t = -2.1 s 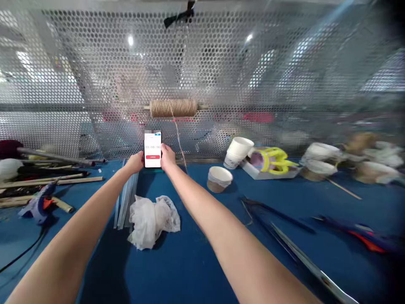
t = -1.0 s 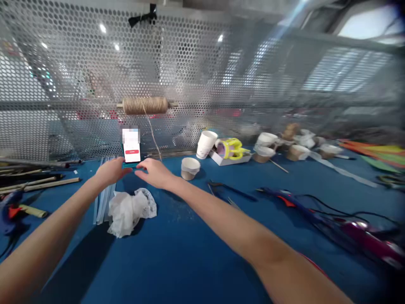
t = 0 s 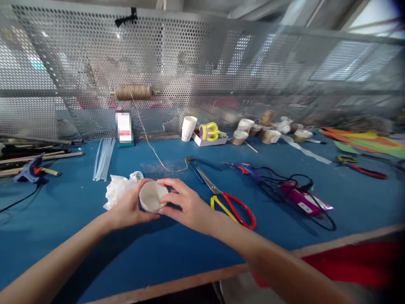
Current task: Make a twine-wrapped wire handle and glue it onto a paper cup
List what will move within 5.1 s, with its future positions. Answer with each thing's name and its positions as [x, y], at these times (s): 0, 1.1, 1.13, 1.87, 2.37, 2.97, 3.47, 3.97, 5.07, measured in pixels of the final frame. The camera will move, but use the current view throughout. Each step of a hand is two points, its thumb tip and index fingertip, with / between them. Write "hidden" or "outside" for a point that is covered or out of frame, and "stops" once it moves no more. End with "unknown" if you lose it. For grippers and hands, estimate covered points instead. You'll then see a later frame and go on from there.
short twine-wrapped paper cup: [153, 198] [154, 185] [154, 184] [146, 182] stops
thin twine-wrapped wire: hidden hidden hidden [148, 136] [151, 129] [166, 163] [197, 174] [198, 176] [192, 176]
left hand: [159, 212]/[156, 182] [159, 197]/[153, 176] [158, 196]/[152, 176] [157, 141]/[156, 140] [146, 136]/[145, 139] [156, 195]/[152, 201] [152, 200]/[156, 206] [155, 207]/[148, 214] [152, 206]/[152, 213]
right hand: [162, 202]/[158, 201] [145, 137]/[146, 135] [146, 136]/[146, 135] [148, 139]/[148, 139] [157, 135]/[151, 131] [153, 187]/[156, 188] [160, 194]/[164, 196] [153, 196]/[157, 200] [156, 196]/[162, 199]

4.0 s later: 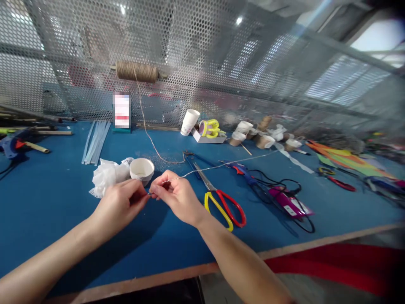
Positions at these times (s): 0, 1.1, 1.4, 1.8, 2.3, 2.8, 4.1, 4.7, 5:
left hand: [152, 197]/[143, 204] [150, 195]/[148, 203] [151, 194]/[143, 201] [151, 195]/[151, 204] [149, 192]/[150, 201] [151, 190]/[149, 201] [157, 200]/[148, 212] [152, 198]/[147, 212] [153, 194]/[145, 210]
right hand: [151, 185]/[155, 190] [156, 186]/[161, 189] [153, 182]/[157, 186] [158, 183]/[163, 185] [160, 180]/[165, 182] [160, 180]/[164, 182] [159, 181]/[164, 184] stops

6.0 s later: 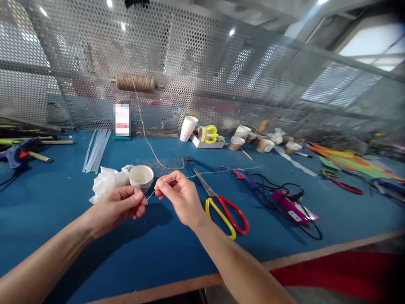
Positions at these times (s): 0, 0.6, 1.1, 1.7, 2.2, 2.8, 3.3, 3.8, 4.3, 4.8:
thin twine-wrapped wire: [199, 173] [194, 174] [188, 171] [197, 169] [190, 172] [187, 174] [188, 176] [177, 178] [147, 183] [138, 184]
left hand: [148, 197]/[146, 209] [149, 206]/[144, 212] [149, 202]/[153, 204] [151, 203]/[151, 212] [156, 195]/[155, 201] [156, 190]/[158, 197] [157, 190]/[154, 202] [154, 196]/[157, 205] [173, 178]/[170, 186] [169, 175]/[171, 178]
right hand: [159, 183]/[163, 186] [153, 187]/[156, 190] [162, 181]/[160, 188] [171, 173]/[170, 180] [160, 181]/[163, 186] [159, 180]/[160, 189] [160, 181]/[159, 190] [191, 161]/[185, 165] [183, 168]/[179, 170] [187, 166]/[183, 172]

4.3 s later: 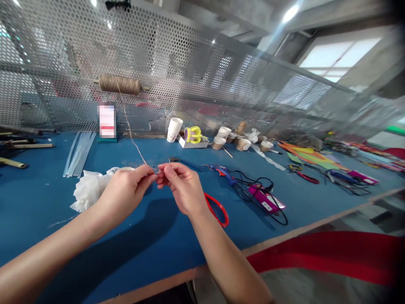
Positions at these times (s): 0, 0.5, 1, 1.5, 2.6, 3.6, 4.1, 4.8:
thin twine-wrapped wire: [130, 183] [121, 184] [133, 154] [129, 167] [149, 235] [154, 235] [152, 229] [147, 219]
left hand: [155, 177]/[153, 185] [151, 175]/[155, 177] [122, 184]/[128, 177] [102, 173]/[112, 166] [147, 200]/[147, 210] [131, 181]/[127, 184] [134, 181]/[129, 184] [139, 169]/[136, 172]
right hand: [164, 167]/[160, 169] [168, 165]/[164, 171] [186, 150]/[184, 154] [170, 157]/[170, 162] [144, 184]/[139, 190] [140, 197]/[129, 207] [136, 198]/[133, 208] [138, 180]/[135, 187]

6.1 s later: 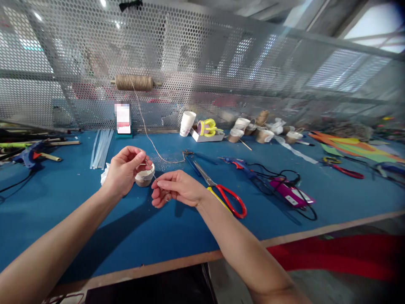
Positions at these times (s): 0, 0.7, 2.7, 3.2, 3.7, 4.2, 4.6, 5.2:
thin twine-wrapped wire: [156, 182] [153, 180] [159, 198] [153, 189] [134, 202] [145, 190] [135, 198] [144, 193]
blue-handled pliers: [194, 158] [194, 158] [194, 158] [187, 153] [204, 143] [189, 164] [169, 168] [169, 184]
left hand: [147, 152]/[141, 155] [140, 147]/[135, 149] [159, 199]/[159, 211] [160, 189]/[161, 199] [152, 176]/[156, 184] [165, 160]/[168, 165] [152, 170]/[155, 181] [155, 182]/[157, 196]
right hand: [158, 183]/[152, 187] [156, 187]/[152, 192] [218, 191]/[219, 192] [186, 163]/[190, 158] [200, 145]/[193, 155] [190, 169]/[179, 163] [168, 184]/[160, 176] [176, 199]/[160, 173]

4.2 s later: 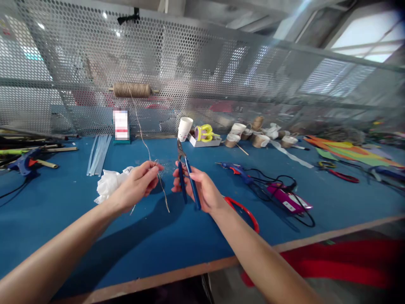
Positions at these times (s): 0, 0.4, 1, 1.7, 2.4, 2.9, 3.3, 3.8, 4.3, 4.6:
thin twine-wrapped wire: [140, 198] [130, 206] [139, 201] [138, 205] [137, 208] [135, 207] [134, 207] [133, 209] [135, 198] [136, 195]
blue-handled pliers: [185, 171] [164, 176] [164, 192] [163, 196] [163, 200] [163, 197] [163, 195] [163, 198] [165, 187] [164, 186]
left hand: [161, 168]/[164, 172] [147, 178]/[151, 189] [150, 190]/[153, 204] [152, 197]/[154, 210] [149, 202]/[146, 219] [149, 198]/[147, 213] [146, 197]/[142, 213] [145, 195]/[143, 211] [147, 179]/[150, 188] [149, 180]/[150, 189]
right hand: [186, 176]/[175, 170] [164, 192]/[157, 183] [172, 207]/[157, 180] [177, 208]/[157, 181] [177, 213]/[155, 188] [175, 209]/[159, 189] [174, 209]/[156, 186] [172, 209]/[157, 192] [169, 199]/[160, 182] [169, 199]/[161, 181]

